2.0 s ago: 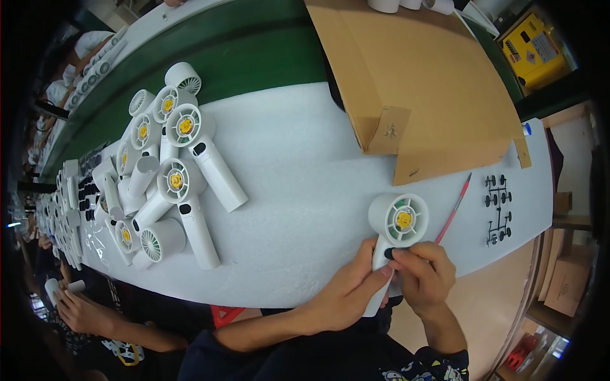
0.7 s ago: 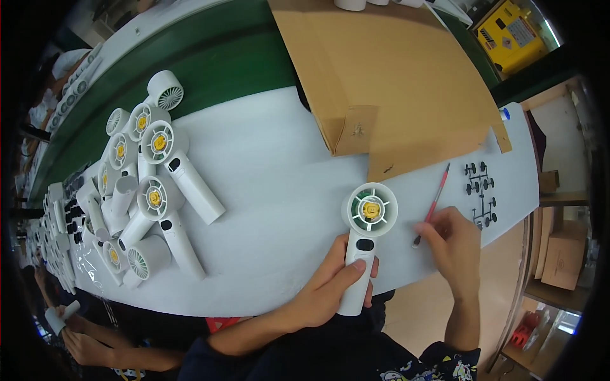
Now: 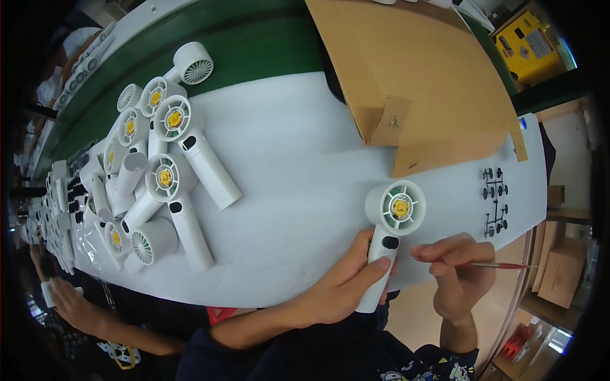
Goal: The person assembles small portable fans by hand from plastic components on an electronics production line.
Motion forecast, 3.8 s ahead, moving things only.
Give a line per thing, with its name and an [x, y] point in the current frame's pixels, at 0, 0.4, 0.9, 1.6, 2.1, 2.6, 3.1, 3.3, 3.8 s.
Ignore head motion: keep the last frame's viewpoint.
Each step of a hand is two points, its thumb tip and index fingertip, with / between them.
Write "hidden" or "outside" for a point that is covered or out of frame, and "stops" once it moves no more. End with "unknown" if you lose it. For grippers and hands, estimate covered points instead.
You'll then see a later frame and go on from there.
white handheld fan: [389, 235] [391, 235] [391, 235] [398, 232] [399, 220] [388, 209] [316, 187] [162, 185] [89, 222]
red craft knife: [486, 265] [464, 271] [468, 273] [445, 295] [457, 255] [464, 225] [468, 202] [465, 212] [425, 209]
black oval display cover: [390, 242] [393, 243] [393, 242] [397, 238] [403, 229] hidden hidden hidden hidden
left hand: [388, 260]/[393, 243] [389, 258]/[395, 239] [390, 259]/[396, 240] [392, 253]/[388, 234] [402, 254]/[401, 223] [377, 230]/[377, 216] [318, 205]/[309, 190] [175, 198]/[162, 172] [93, 227]/[89, 230]
right hand: [429, 265]/[448, 254] [412, 259]/[424, 259] [413, 261]/[432, 253] [400, 256]/[410, 265] [413, 259]/[415, 249] [449, 214]/[459, 207] [427, 226]/[436, 206] [425, 232]/[431, 214] [405, 234]/[424, 208]

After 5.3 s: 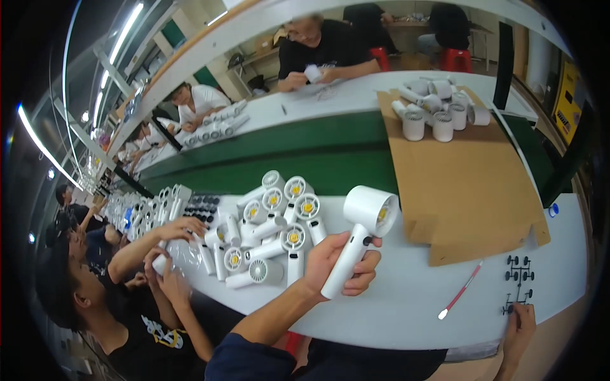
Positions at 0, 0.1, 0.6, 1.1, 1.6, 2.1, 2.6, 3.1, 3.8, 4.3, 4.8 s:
white handheld fan: [360, 234] [356, 239] [179, 231] hidden hidden hidden hidden hidden hidden hidden hidden
white handheld fan: [408, 120] [408, 120] [408, 120] [408, 120] [399, 121] [399, 109] [381, 294] [391, 302] [399, 304] [396, 304] [392, 304]
black plastic sprue of oval covers: [518, 283] [518, 283] [518, 283] [521, 275] [510, 278] [501, 276] stops
black oval display cover: hidden hidden hidden hidden [492, 313] [482, 318] [471, 322] [393, 301] [396, 303] [397, 308] [390, 304]
left hand: [345, 233]/[378, 245] [345, 242]/[373, 250] [199, 237]/[187, 234] [214, 196]/[194, 182] [388, 129]/[398, 112] [380, 120]/[381, 107] [376, 293]/[390, 291] [386, 310]/[394, 303] [393, 317]/[397, 305] [391, 316]/[395, 307] [385, 311]/[393, 305]
right hand: [515, 318]/[516, 309] [510, 315]/[511, 306] [508, 306]/[510, 302] [514, 308]/[512, 311] [499, 317]/[500, 309] [497, 321]/[500, 308] [470, 329]/[474, 323] [399, 311]/[400, 301] [402, 311]/[401, 302] [397, 308]/[415, 303] [458, 305]/[464, 312]

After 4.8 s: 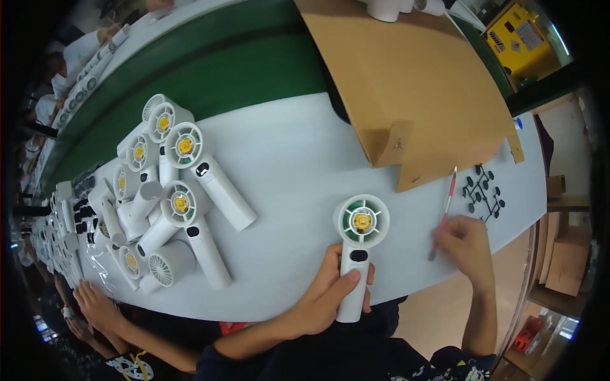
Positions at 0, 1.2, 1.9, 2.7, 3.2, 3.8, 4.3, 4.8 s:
white handheld fan: [358, 250] [374, 247] [380, 244] [366, 250] [357, 246] [363, 244] [367, 241] [381, 235]
white handheld fan: [204, 171] [204, 171] [204, 171] [204, 171] [204, 171] [204, 171] [215, 157] [436, 266]
red craft knife: [445, 213] [436, 288] [422, 329] [451, 241] [433, 225] [437, 221] stops
black oval display cover: [358, 255] [372, 256] [377, 254] [362, 255] [359, 252] [362, 253] [370, 241] [376, 245]
left hand: [357, 271]/[360, 252] [368, 271]/[373, 252] [373, 274]/[364, 247] [365, 259]/[372, 250] [355, 249]/[367, 251] [353, 247]/[365, 254] [377, 274]/[371, 239] [378, 279]/[369, 241]
right hand: [437, 233]/[444, 240] [384, 274]/[398, 273] [378, 273]/[387, 280] [423, 262]/[436, 234] [419, 259]/[429, 225] [413, 244]/[428, 212] [232, 186]/[240, 173] [469, 286]/[434, 262]

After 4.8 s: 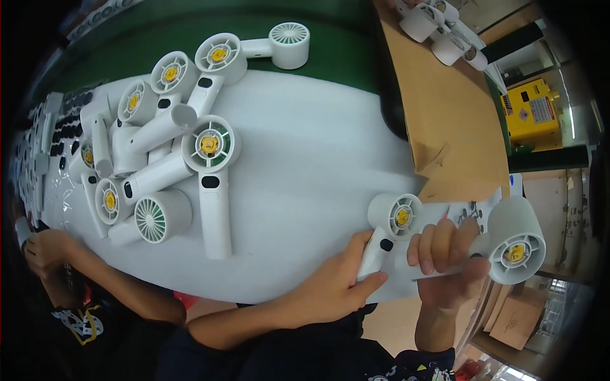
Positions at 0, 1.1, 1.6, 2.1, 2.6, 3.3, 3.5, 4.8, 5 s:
white handheld fan: [385, 238] [392, 241] [389, 242] [371, 225] [357, 245] [360, 249] [362, 241] [250, 147] [250, 147]
white handheld fan: [486, 250] [492, 279] [497, 282] [464, 276] [468, 297] [475, 304] [459, 267] [358, 42] [350, 104]
black oval display cover: [386, 245] [391, 248] [390, 249] [368, 246] [360, 255] [362, 257] hidden hidden hidden
left hand: [385, 277]/[376, 241] [387, 279]/[378, 241] [387, 275]/[381, 250] [381, 252]/[368, 239] [364, 286]/[355, 253] [369, 273]/[360, 257] [356, 266]/[353, 257] [188, 87]/[179, 39] [354, 221]/[310, 88]
right hand: [496, 272]/[462, 258] [495, 300]/[472, 288] [503, 288]/[479, 283] [465, 254]/[456, 264] [466, 309]/[447, 296] [481, 302]/[459, 299] [453, 245]/[443, 244] [364, 36]/[340, 4] [374, 126]/[347, 48]

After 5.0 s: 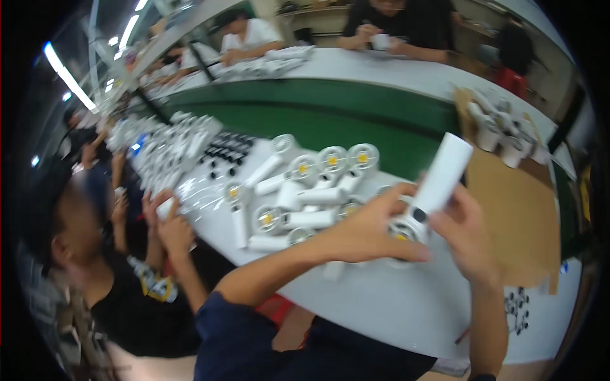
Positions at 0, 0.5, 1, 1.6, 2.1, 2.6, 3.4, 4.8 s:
white handheld fan: [426, 205] [246, 140] [244, 138] hidden hidden hidden hidden hidden
white handheld fan: [485, 130] [485, 130] [485, 130] [485, 130] [489, 134] [519, 125] [520, 330] [451, 310]
black oval display cover: hidden hidden hidden [545, 326] [545, 326] hidden hidden [471, 292]
left hand: [420, 255]/[414, 194] [254, 156]/[243, 152] [256, 142]/[256, 126] [443, 116]/[466, 109] [470, 128]/[484, 119] [496, 127]/[495, 109] [510, 344]/[516, 329] [448, 326]/[453, 312]
right hand: [433, 215]/[430, 177] [506, 301]/[509, 284] [524, 347]/[527, 340] [509, 360]/[513, 357] [509, 336]/[515, 333] [514, 338]/[518, 330] [525, 345]/[525, 340] [454, 320]/[460, 315]

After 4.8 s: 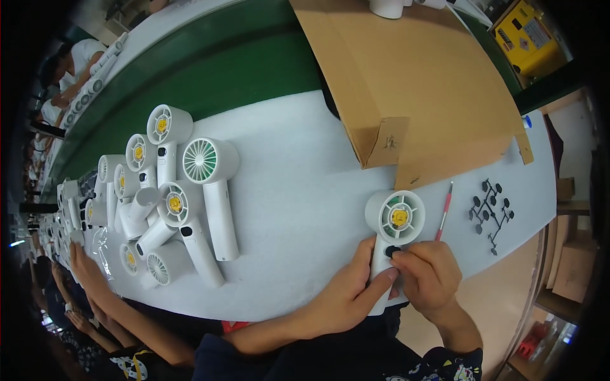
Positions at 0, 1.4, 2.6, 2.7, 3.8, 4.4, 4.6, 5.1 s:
white handheld fan: [389, 243] [393, 248] [395, 240] [393, 242] [72, 243] hidden hidden hidden
white handheld fan: [386, 6] [386, 6] [386, 6] [386, 6] [386, 6] outside [494, 68] [437, 282]
red craft knife: [444, 215] [477, 267] [499, 354] [495, 343] [428, 225] stops
black oval display cover: [393, 251] [387, 251] [377, 250] [379, 252] hidden hidden hidden hidden
left hand: [394, 272]/[395, 244] [393, 275]/[393, 249] [395, 269]/[392, 243] [392, 268]/[392, 246] [88, 248]/[81, 244] [107, 229]/[77, 230] [205, 256]/[88, 214] [430, 291]/[449, 263]
right hand: [399, 259]/[403, 255] [451, 265]/[466, 260] [422, 337]/[441, 333] [448, 323]/[464, 314] [478, 162]/[480, 146] outside [496, 83]/[510, 27] [508, 221]/[511, 208]

